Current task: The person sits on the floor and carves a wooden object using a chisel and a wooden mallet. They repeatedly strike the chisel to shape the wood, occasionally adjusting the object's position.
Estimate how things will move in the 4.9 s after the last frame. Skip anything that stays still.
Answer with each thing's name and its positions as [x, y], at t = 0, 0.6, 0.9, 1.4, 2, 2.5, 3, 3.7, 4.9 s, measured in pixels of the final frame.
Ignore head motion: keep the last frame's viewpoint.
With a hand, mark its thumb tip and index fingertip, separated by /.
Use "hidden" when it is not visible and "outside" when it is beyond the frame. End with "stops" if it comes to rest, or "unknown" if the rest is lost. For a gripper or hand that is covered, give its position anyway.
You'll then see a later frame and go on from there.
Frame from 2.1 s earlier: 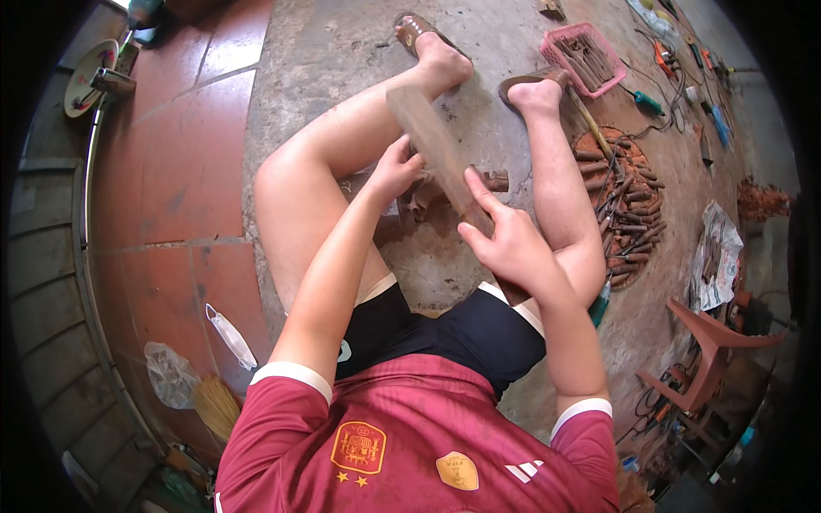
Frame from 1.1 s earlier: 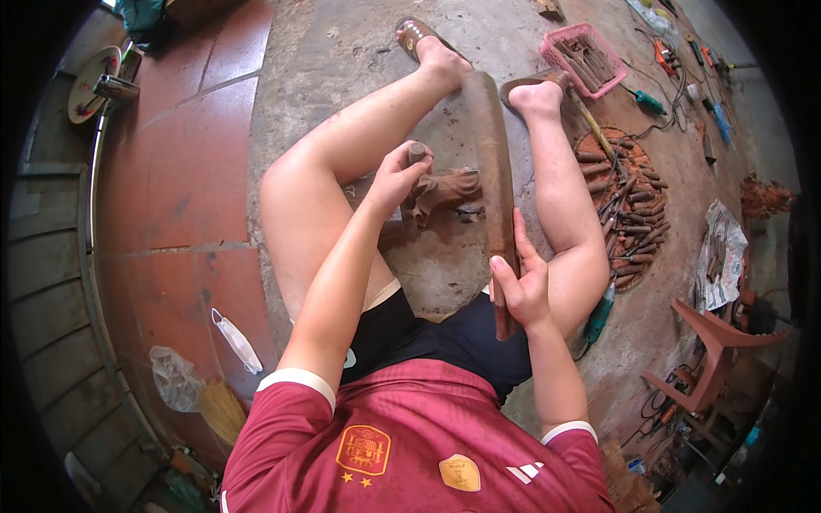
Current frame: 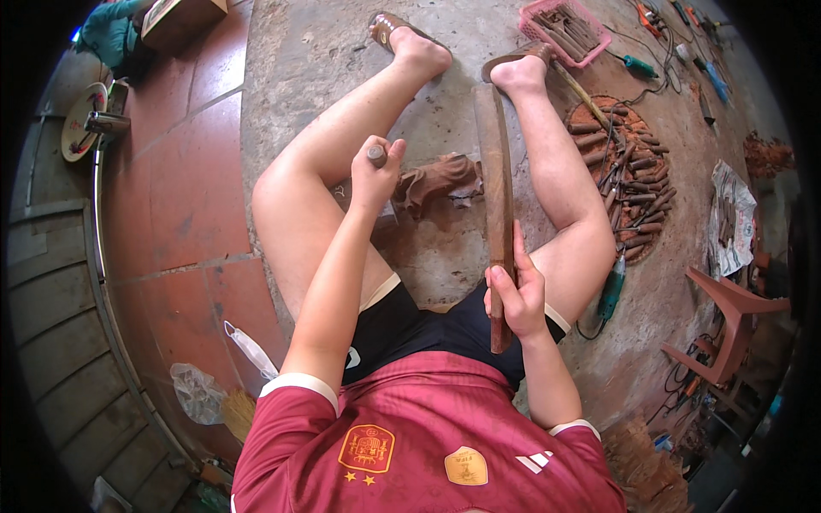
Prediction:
flat wooden mallet: [498, 215] [455, 188] [438, 184] [440, 180] [430, 175] [402, 216] [384, 240] [497, 216] [496, 219]
wooden-handled chisel: [377, 159] [392, 160] [394, 164] [400, 164] [393, 163] [380, 173] [367, 183] [370, 172] [362, 168]
left hand: [400, 142]/[388, 156] [415, 151]/[410, 156] [418, 162]/[416, 151] [421, 163]/[421, 153] [421, 164]/[415, 156] [400, 161]/[391, 173] [394, 164]/[384, 175] [390, 153]/[386, 165] [384, 150]/[384, 163]
right hand: [495, 271]/[514, 224] [471, 265]/[484, 198] [465, 272]/[475, 198] [464, 261]/[477, 188] [454, 261]/[462, 194] [435, 291]/[428, 236] [420, 304]/[403, 270] [479, 249]/[501, 224] [478, 240]/[502, 217]

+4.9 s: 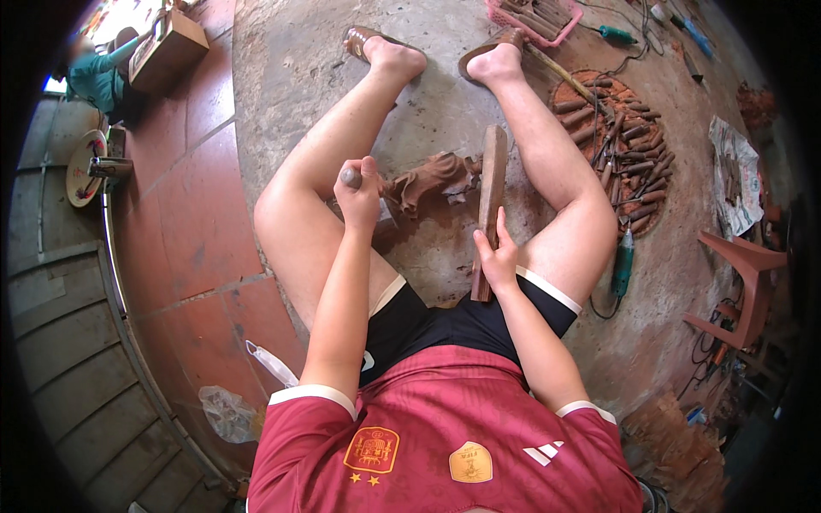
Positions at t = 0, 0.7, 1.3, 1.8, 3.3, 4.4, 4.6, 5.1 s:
wooden-handled chisel: [353, 180] [355, 177] [388, 180] [395, 190] [424, 198] [443, 213] [444, 230] [457, 238]
left hand: [370, 159]/[373, 171] [369, 154]/[373, 172] [411, 168]/[404, 176] [415, 177]/[406, 181] [447, 198]/[428, 194] [468, 209]/[463, 190] [464, 231]/[467, 201] [462, 256]/[457, 207]
right hand: [477, 233]/[499, 208] [474, 234]/[508, 206] [465, 249]/[500, 215] [458, 242]/[483, 217] [432, 272]/[436, 251] [453, 253]/[478, 225] [443, 251]/[455, 231] [446, 240]/[452, 225]

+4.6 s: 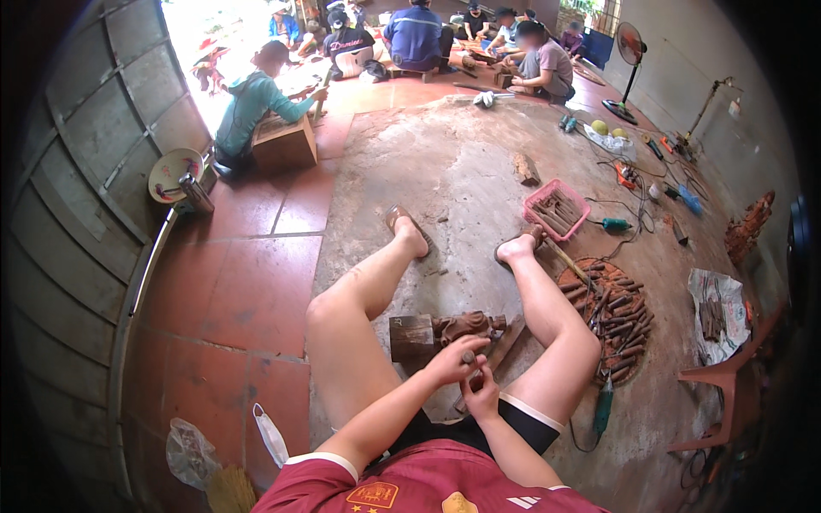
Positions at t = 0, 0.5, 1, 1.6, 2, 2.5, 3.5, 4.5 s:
wooden-handled chisel: [468, 359] [473, 371] [476, 375] [473, 379] [474, 379] [480, 380] [493, 380] [479, 349]
carved wooden statue: [444, 332] [444, 332] [444, 332] [449, 333] [437, 313] [441, 316] [471, 332] [463, 332]
left hand: [482, 361]/[488, 341] [476, 380]/[478, 349] [399, 316]/[385, 309] [413, 369]/[415, 319] [420, 356]/[399, 321] [432, 340]/[418, 328] [459, 395]/[469, 346] [438, 384]/[431, 337]
right hand: [463, 376]/[474, 363] [465, 373]/[471, 364] [476, 369]/[474, 371] [473, 373]/[471, 376] [472, 373]/[469, 377] [473, 375]/[469, 379] [486, 376]/[492, 372] [481, 353]/[485, 346]

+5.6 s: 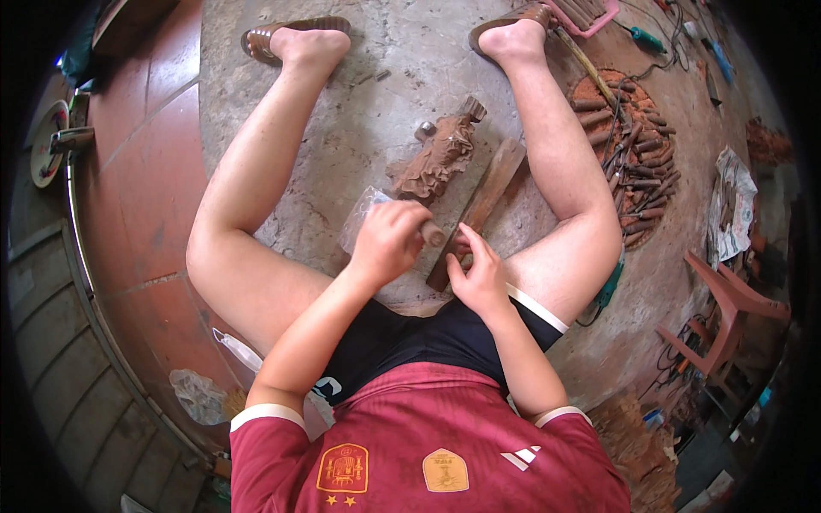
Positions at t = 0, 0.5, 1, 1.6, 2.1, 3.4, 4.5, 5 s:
flat wooden mallet: [478, 212] [478, 213] [482, 246] [512, 216] [479, 204] [425, 194] [458, 207] [452, 208]
wooden-handled chisel: [425, 230] [354, 184] [359, 176] [386, 161] [384, 174] hidden [358, 159] [368, 165]
left hand: [422, 236]/[426, 214] [365, 169]/[363, 165] [375, 174]/[380, 165] [404, 171]/[404, 159] [404, 178]/[400, 170] [395, 174]/[403, 163] [373, 159]/[373, 147] [383, 166]/[380, 151]
right hand: [447, 256]/[463, 228] [457, 228]/[491, 218] [484, 245]/[468, 236] [505, 290]/[529, 224] [496, 291]/[508, 232] [472, 273]/[457, 222] [438, 262]/[470, 208] [439, 244]/[466, 203]

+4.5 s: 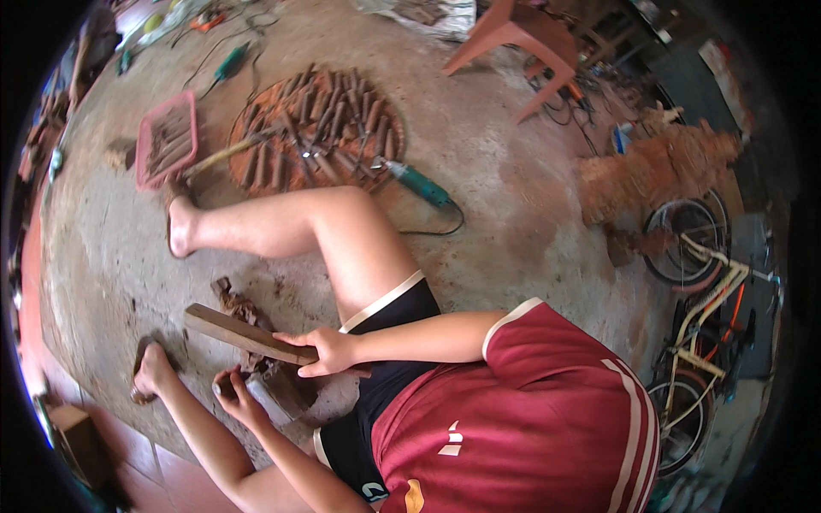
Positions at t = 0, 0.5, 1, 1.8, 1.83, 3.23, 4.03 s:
flat wooden mallet: [269, 344] [285, 336] [306, 309] [297, 319] [293, 319] [247, 393] [273, 386]
left hand: [231, 376]/[225, 371] [238, 372]/[228, 369] [229, 383]/[215, 372] [239, 370]/[248, 388] [238, 370]/[247, 388] [252, 359]/[251, 378] [278, 355]/[278, 370]
right hand: [305, 375]/[273, 335] [306, 359]/[285, 323] [315, 334]/[306, 297] [318, 346]/[302, 309] [319, 347]/[301, 310] [309, 380]/[262, 386] [350, 377]/[307, 383]

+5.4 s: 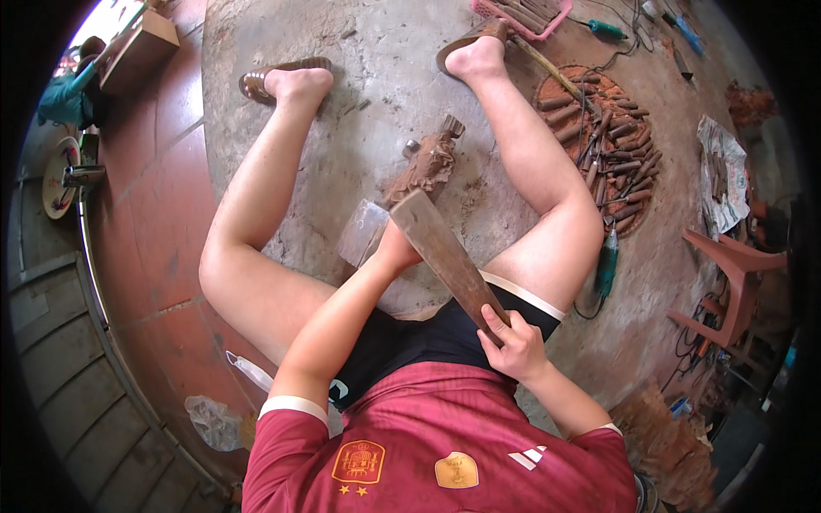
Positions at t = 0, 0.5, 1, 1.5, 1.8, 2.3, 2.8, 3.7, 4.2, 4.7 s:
flat wooden mallet: [454, 267] [508, 236] [501, 227] [494, 231] [493, 229] [494, 226] [425, 171] [398, 216] [369, 260] [389, 249]
wooden-handled chisel: hidden [423, 234] [352, 190] [371, 184] [358, 182] [364, 177] hidden hidden [361, 204] [359, 199]
left hand: [442, 237]/[439, 220] [442, 225]/[431, 228] [360, 167]/[350, 187] [378, 177]/[376, 175] [380, 178]/[368, 175] [386, 165]/[377, 177] [394, 169]/[389, 158] [382, 189]/[374, 189] [382, 185]/[374, 196] [376, 183]/[368, 191]
right hand: [486, 336]/[489, 306] [500, 315]/[524, 279] [489, 273]/[511, 235] [485, 276]/[503, 241] [484, 277]/[503, 241] [485, 276]/[503, 234] [455, 237]/[442, 179] [446, 283]/[431, 239] [431, 315]/[403, 285] [428, 312]/[404, 274]

